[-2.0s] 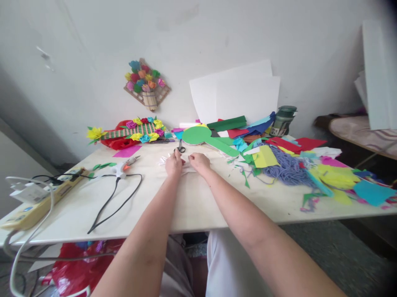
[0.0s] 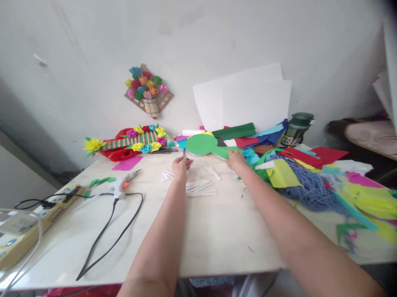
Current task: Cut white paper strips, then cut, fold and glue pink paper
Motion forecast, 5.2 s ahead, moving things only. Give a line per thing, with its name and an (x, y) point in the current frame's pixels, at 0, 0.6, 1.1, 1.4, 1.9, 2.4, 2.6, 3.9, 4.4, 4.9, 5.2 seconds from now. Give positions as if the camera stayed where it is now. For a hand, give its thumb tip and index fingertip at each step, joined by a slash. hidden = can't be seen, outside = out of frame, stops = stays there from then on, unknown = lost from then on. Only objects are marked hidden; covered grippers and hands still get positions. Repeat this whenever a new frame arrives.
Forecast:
green guitar-shaped cutout: (210, 146) (210, 144) (182, 139) (177, 137) (160, 146) (167, 148) stops
small green paper piece: hidden hidden (232, 148) (232, 148) (232, 148) (240, 146) (242, 145) (253, 133) (263, 129) (246, 139) (252, 141)
left hand: (188, 157)/(186, 157) (188, 158)/(188, 158) (202, 150)/(200, 155) (194, 153)/(191, 155) (181, 151)/(179, 148) (193, 150)/(189, 148) (216, 150)/(213, 150) (222, 150)/(227, 152) (224, 151)/(228, 153) (223, 149)/(222, 149) (233, 154)/(228, 150)
right hand: (227, 160)/(229, 152) (226, 157)/(228, 149) (201, 156)/(204, 146) (196, 158)/(198, 146) (226, 153)/(227, 150) (232, 162)/(229, 159) (235, 163)/(234, 162) (246, 143)/(244, 143) (260, 133)/(257, 123) (237, 148)/(231, 148) (244, 143)/(240, 141)

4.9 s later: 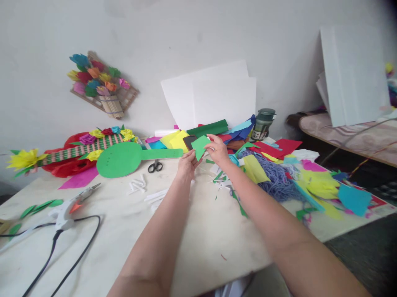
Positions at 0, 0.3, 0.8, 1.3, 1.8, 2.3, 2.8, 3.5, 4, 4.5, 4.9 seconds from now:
small green paper piece: (200, 146) (208, 148) (240, 156) (243, 156) (243, 156) (243, 156) (238, 156) (235, 156) stops
tangled purple and white yarn bundle: (275, 177) (275, 177) (275, 177) (275, 177) (275, 177) (275, 177) (275, 177) (277, 179) (273, 161) (272, 141) (255, 142)
folded yellow paper piece: (255, 168) (255, 168) (255, 168) (255, 168) (255, 168) (255, 168) (255, 168) (248, 164) (241, 158) (248, 165) (252, 178)
left hand: (195, 150)/(195, 150) (205, 155)/(200, 151) (216, 161)/(211, 154) (211, 156)/(210, 152) (187, 156)/(190, 151) (197, 152)/(201, 152) unknown
right hand: (209, 148)/(203, 149) (216, 142)/(212, 140) (238, 149)/(234, 145) (219, 159)/(217, 158) (199, 169)/(200, 163) (215, 163)/(215, 162) (247, 148)/(244, 147) (263, 174)/(257, 166) (276, 150)/(269, 150) (281, 137)/(270, 134) (264, 135)/(255, 133)

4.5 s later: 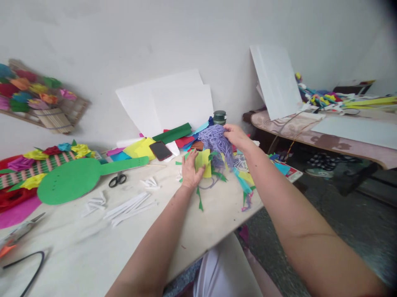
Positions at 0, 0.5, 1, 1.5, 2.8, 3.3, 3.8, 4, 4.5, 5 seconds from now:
tangled purple and white yarn bundle: (216, 139) (200, 143) (211, 123) hidden (183, 150) (179, 151) (173, 151) (173, 151) (174, 149) (178, 155)
folded yellow paper piece: (203, 163) (208, 173) (204, 165) (196, 170) stops
left hand: (206, 165)/(201, 154) (213, 159)/(211, 156) (210, 171)/(213, 168) (206, 157)/(197, 145) (177, 149)/(179, 144) (172, 149)/(175, 143) (167, 144)/(172, 139) (167, 146)/(170, 139) (167, 145)/(169, 141) (193, 151)/(187, 141)
right hand: (224, 135)/(217, 134) (211, 135)/(206, 135) (224, 113)/(218, 109) unknown

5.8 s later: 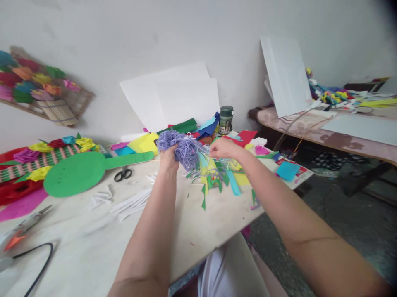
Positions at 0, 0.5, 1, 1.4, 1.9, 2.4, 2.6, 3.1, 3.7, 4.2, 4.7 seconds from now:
tangled purple and white yarn bundle: (181, 148) (173, 147) (169, 147) (173, 144) (177, 141) (182, 143) (184, 143) (167, 144) stops
left hand: (179, 145)/(172, 137) (172, 143)/(167, 136) (168, 145)/(164, 140) (171, 142)/(167, 138) (177, 140)/(171, 134) (190, 139)/(185, 133) (193, 148)/(186, 135) (168, 141)/(161, 134) stops

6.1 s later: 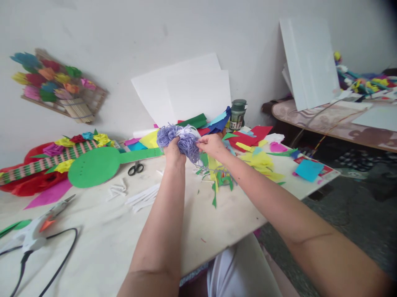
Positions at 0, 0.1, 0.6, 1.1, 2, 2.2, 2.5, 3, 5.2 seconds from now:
tangled purple and white yarn bundle: (181, 140) (179, 140) (176, 140) (171, 138) (163, 134) (159, 138) (167, 138) (192, 138) (172, 134)
left hand: (179, 137)/(172, 133) (178, 138)/(171, 133) (174, 137)/(170, 132) (168, 136)/(166, 132) (159, 131)/(157, 125) (154, 135)/(152, 128) (167, 137)/(162, 131) (202, 144)/(198, 134) (171, 128)/(173, 128)
right hand: (197, 144)/(196, 146) (199, 144)/(197, 146) (223, 147)/(221, 146) (225, 143)/(224, 145) (205, 158)/(206, 160) (223, 144)/(225, 148) (214, 135)/(216, 140) (201, 138)/(205, 144) (182, 135)/(181, 130)

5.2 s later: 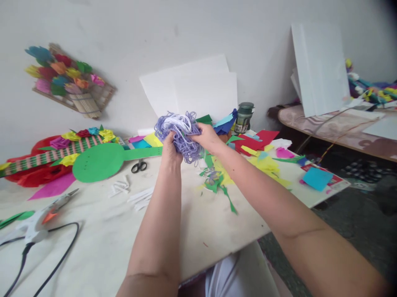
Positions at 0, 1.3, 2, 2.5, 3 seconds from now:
small green paper piece: (208, 151) (208, 151) (208, 151) (215, 148) (216, 148)
right hand: (187, 135)/(187, 130) (233, 137)/(228, 135) (231, 147)/(227, 149) (238, 142)/(233, 143) (248, 121)/(245, 122)

